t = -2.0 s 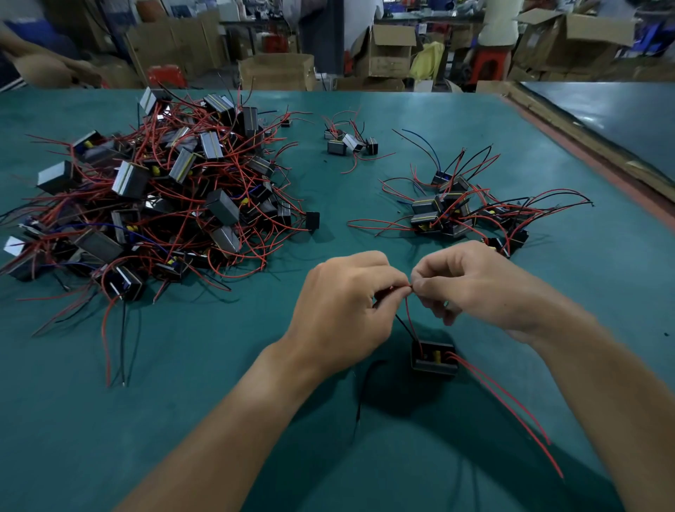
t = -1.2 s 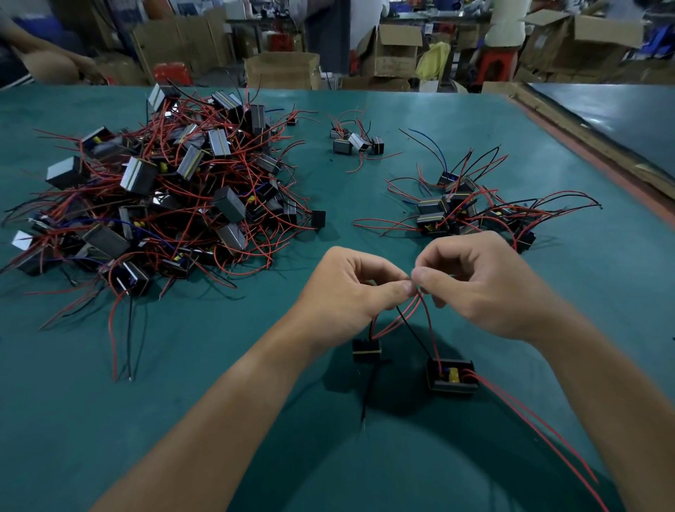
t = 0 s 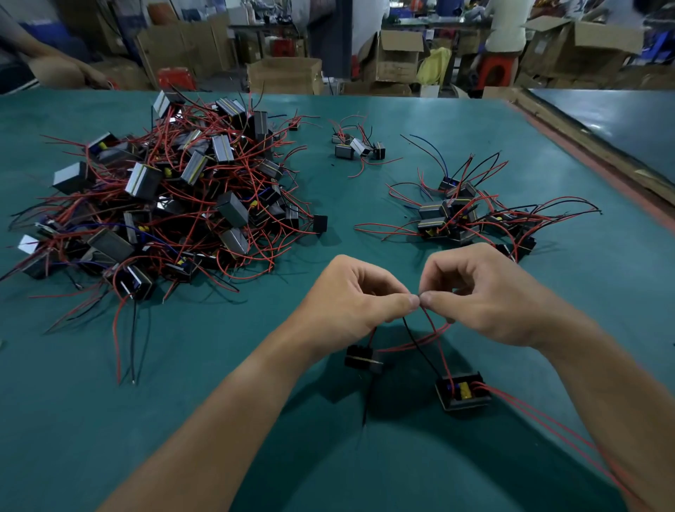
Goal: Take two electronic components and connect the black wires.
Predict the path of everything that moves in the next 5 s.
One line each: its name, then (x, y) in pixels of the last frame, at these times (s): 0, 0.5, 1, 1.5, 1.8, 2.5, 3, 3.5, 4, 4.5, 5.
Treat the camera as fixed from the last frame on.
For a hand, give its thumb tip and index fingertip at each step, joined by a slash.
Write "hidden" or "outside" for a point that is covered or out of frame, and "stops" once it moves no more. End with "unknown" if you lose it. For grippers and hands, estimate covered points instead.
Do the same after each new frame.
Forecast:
larger black component with long red wires: (463, 392) (466, 246) (478, 254) (478, 254) (478, 254) (478, 254) hidden hidden hidden hidden hidden
small black component with wires: (364, 359) (407, 306) (448, 254) (448, 254) (448, 254) (448, 254) (448, 254) (448, 254) (448, 254) (448, 254) hidden
small gray component with red and black wires: (232, 209) (228, 211) (249, 207) (376, 268) (404, 339) (400, 310) (422, 289) (436, 295) (433, 314) (458, 307) (450, 303)
gray-black component with yellow core and red wires: (234, 240) (234, 240) (234, 240) (234, 240) (234, 240) (248, 234) (356, 281) (353, 286) (357, 295) (361, 304) (365, 314)
left hand: (416, 298)/(411, 311) (273, 223)/(219, 199) (269, 226)/(265, 227) (374, 273)/(370, 284) (315, 242)/(307, 211) (282, 262)/(270, 243) (367, 291)/(357, 264) (371, 290)/(361, 258) (352, 258)/(345, 267) (372, 298)/(385, 291) (341, 262)/(339, 264)
right hand: (417, 296)/(426, 307) (469, 230)/(472, 207) (454, 247)/(463, 219) (409, 274)/(410, 241) (391, 311)/(384, 301) (392, 308)/(406, 304) (407, 298)/(418, 259) (393, 307)/(409, 272) (423, 284)/(428, 290) (447, 266)/(440, 261) (435, 269)/(429, 279)

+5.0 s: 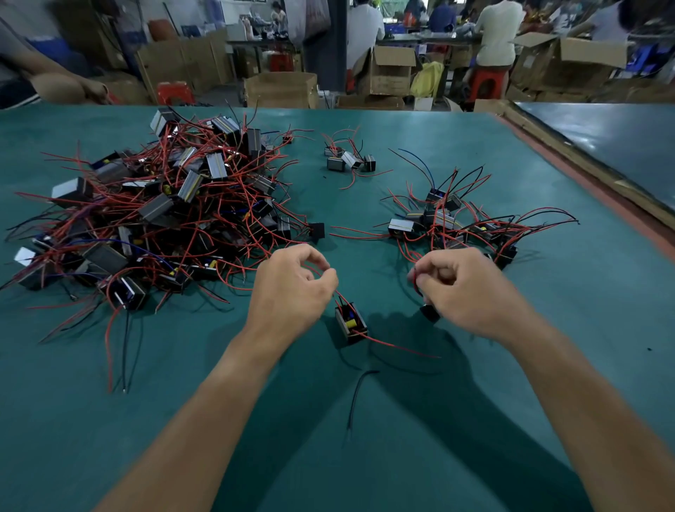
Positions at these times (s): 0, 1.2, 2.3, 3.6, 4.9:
small gray component with red and black wires: (430, 311) (410, 318) (405, 318) (408, 311) (405, 318)
gray-black component with yellow core and red wires: (350, 322) (353, 332) (365, 332) (378, 340) (379, 342)
left hand: (329, 272)/(327, 274) (352, 294)/(335, 218) (381, 327)/(363, 263) (376, 288)/(380, 304) (391, 299)/(391, 298)
right hand: (419, 279)/(413, 288) (403, 267)/(399, 270) (396, 277)/(390, 281) (399, 274)/(391, 278) (387, 283)/(376, 284)

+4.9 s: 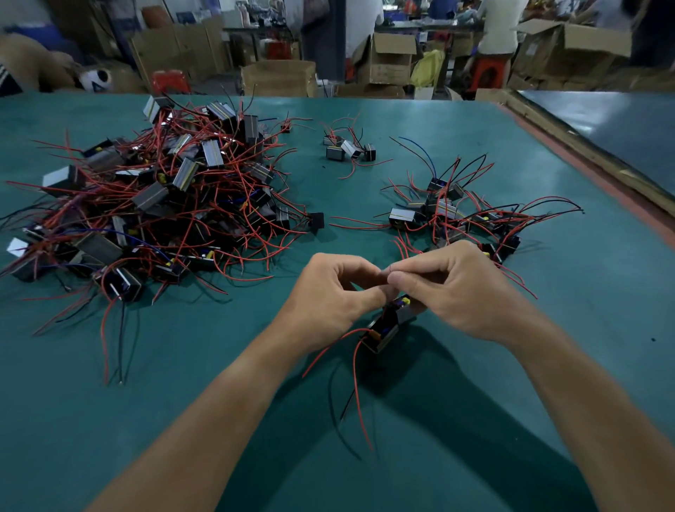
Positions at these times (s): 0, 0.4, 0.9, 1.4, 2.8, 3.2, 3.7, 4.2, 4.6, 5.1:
small gray component with red and black wires: (407, 308) (403, 309) (401, 310) (397, 312) (397, 311) (397, 314) (398, 315) (401, 317) (396, 312) (392, 309)
left hand: (393, 289)/(393, 288) (395, 288)/(394, 295) (390, 291)/(389, 302) (398, 287)/(393, 296) (392, 291)/(387, 300) (394, 293)/(388, 303) (396, 301)/(391, 307) (402, 305)/(394, 312) (393, 295)/(388, 304) (383, 291)/(383, 286)
right hand: (389, 273)/(378, 274) (391, 270)/(397, 276) (401, 272)/(401, 284) (402, 285)/(396, 286) (398, 280)/(403, 288) (397, 297)/(404, 300) (401, 301)/(413, 310) (419, 310)/(420, 310) (402, 302)/(404, 300) (412, 262)/(414, 270)

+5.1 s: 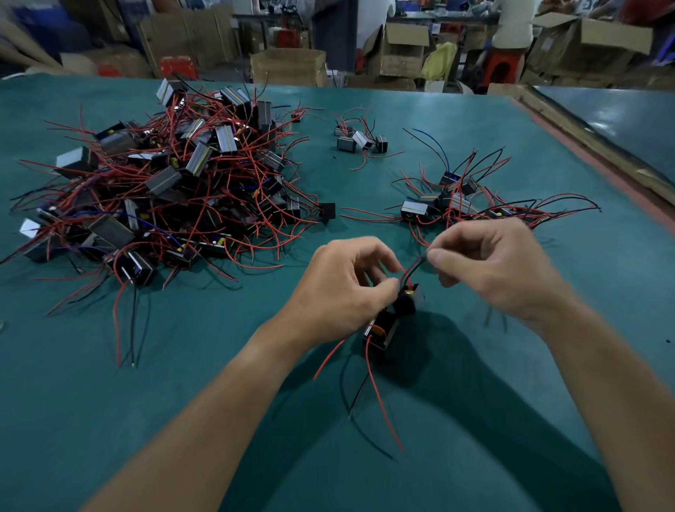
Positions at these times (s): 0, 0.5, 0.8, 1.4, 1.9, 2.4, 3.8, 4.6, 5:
small gray component with red and black wires: (405, 301) (432, 279) (422, 294) (419, 303) (407, 299) (412, 289) (428, 310) stops
gray-black component with yellow core and red wires: (382, 329) (375, 323) (378, 327) (373, 327) (356, 310) (349, 318) (371, 357) (367, 343) (365, 362)
left hand: (396, 283)/(397, 277) (382, 285)/(372, 256) (385, 282)/(379, 269) (398, 296)/(399, 299) (387, 266)/(385, 279) (397, 273)/(395, 283) (417, 323)/(417, 333) (411, 303)/(421, 310) (413, 328)/(423, 337)
right hand: (426, 255)/(429, 263) (454, 223)/(452, 231) (439, 235)/(442, 244) (417, 258)/(424, 265) (416, 259)/(422, 262) (440, 232)/(445, 241) (412, 261)/(420, 269) (413, 263)/(426, 267) (416, 259)/(427, 263)

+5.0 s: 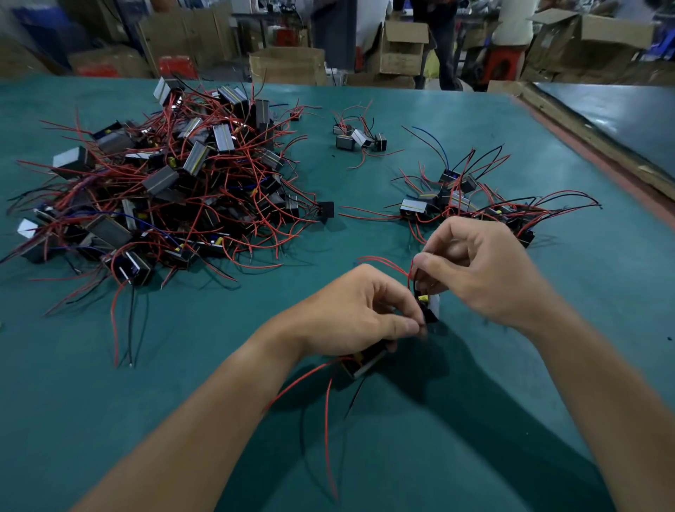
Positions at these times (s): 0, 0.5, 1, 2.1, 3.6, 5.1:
small gray component with red and black wires: (427, 307) (426, 312) (414, 310) (397, 294) (396, 300) (406, 277)
gray-black component with yellow core and red wires: (364, 360) (358, 357) (351, 342) (356, 327) (348, 344) (352, 314)
left hand: (412, 326)/(422, 335) (402, 317)/(412, 329) (388, 298)/(394, 309) (389, 275)/(396, 284) (397, 301)/(396, 303) (358, 254)/(365, 257)
right hand: (415, 256)/(426, 261) (414, 269)/(423, 269) (419, 290)/(419, 296) (410, 272)/(419, 273) (403, 265)/(391, 254) (429, 237)/(433, 248)

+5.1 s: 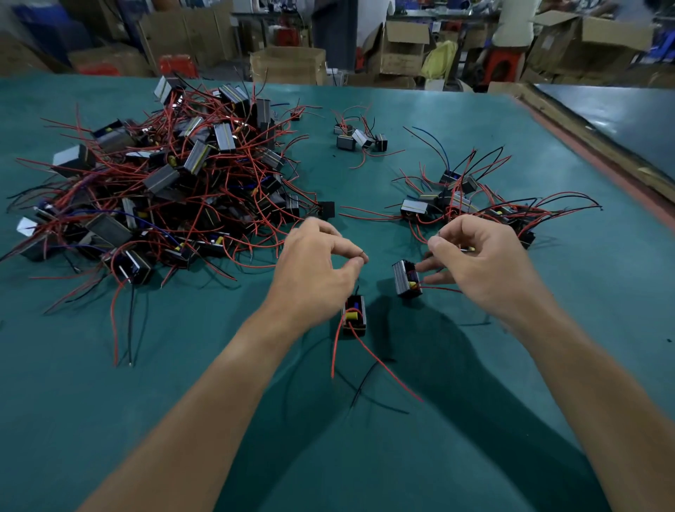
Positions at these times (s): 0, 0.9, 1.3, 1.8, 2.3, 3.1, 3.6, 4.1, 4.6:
small gray component with red and black wires: (407, 279) (399, 321) (381, 316) (383, 311) (386, 319) (395, 323) (400, 328) (399, 331) (396, 326)
gray-black component with yellow core and red wires: (353, 316) (355, 315) (356, 315) (356, 317) (358, 326) (362, 323) (372, 321) (372, 323) (370, 318)
left hand: (360, 255)/(367, 258) (398, 274)/(394, 290) (376, 267)/(378, 277) (371, 267)/(370, 282) (387, 275)/(393, 279) (396, 276)/(406, 277) (404, 274)/(412, 270) (400, 274)/(411, 275) (392, 271)/(400, 274)
right hand: (431, 239)/(434, 249) (407, 255)/(415, 265) (390, 283)/(400, 289) (390, 281)/(403, 285) (390, 278)/(390, 273) (393, 271)/(405, 266) (400, 262)/(405, 261) (403, 264)/(400, 267) (398, 270)/(392, 264)

